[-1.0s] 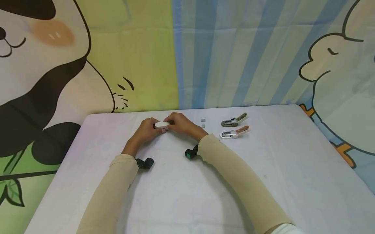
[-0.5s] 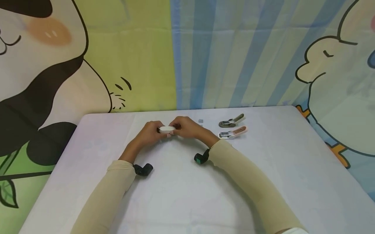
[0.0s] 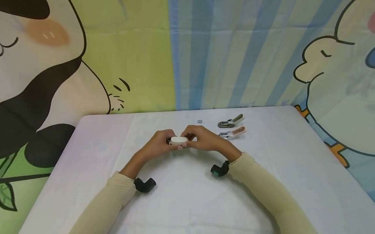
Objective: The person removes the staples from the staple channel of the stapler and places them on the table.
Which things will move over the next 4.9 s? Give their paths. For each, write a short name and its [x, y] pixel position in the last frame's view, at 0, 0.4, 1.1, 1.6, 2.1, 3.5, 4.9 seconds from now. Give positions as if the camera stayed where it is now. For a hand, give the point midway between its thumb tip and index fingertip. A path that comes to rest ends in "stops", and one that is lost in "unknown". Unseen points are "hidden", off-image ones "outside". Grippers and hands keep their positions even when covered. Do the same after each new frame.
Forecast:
white and olive stapler: [179, 140] [186, 152] [188, 154] [188, 152] [189, 148] [192, 147] [190, 151]
left hand: [177, 146] [185, 158] [187, 160] [188, 157] [186, 153] [183, 151] [189, 150]
right hand: [180, 144] [188, 155] [189, 157] [189, 155] [190, 152] [197, 148] [189, 152]

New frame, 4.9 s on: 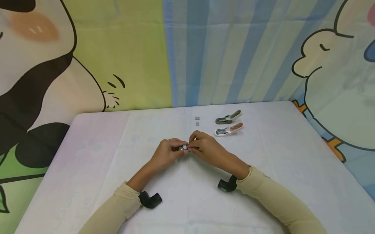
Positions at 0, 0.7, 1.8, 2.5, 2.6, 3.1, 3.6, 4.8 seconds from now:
white and olive stapler: [187, 149] [187, 149] [191, 152] [182, 148] [182, 147] [183, 148] [185, 147] [221, 149]
small strip of staples: [185, 147] [185, 146] [196, 127] [196, 128] [196, 128] [198, 129] hidden [198, 130]
left hand: [186, 148] [185, 148] [181, 153] [172, 149] [172, 149] [173, 150] [176, 148] [210, 153]
right hand: [187, 150] [185, 150] [196, 128] [195, 127] [195, 128] [199, 129] [191, 138] [228, 147]

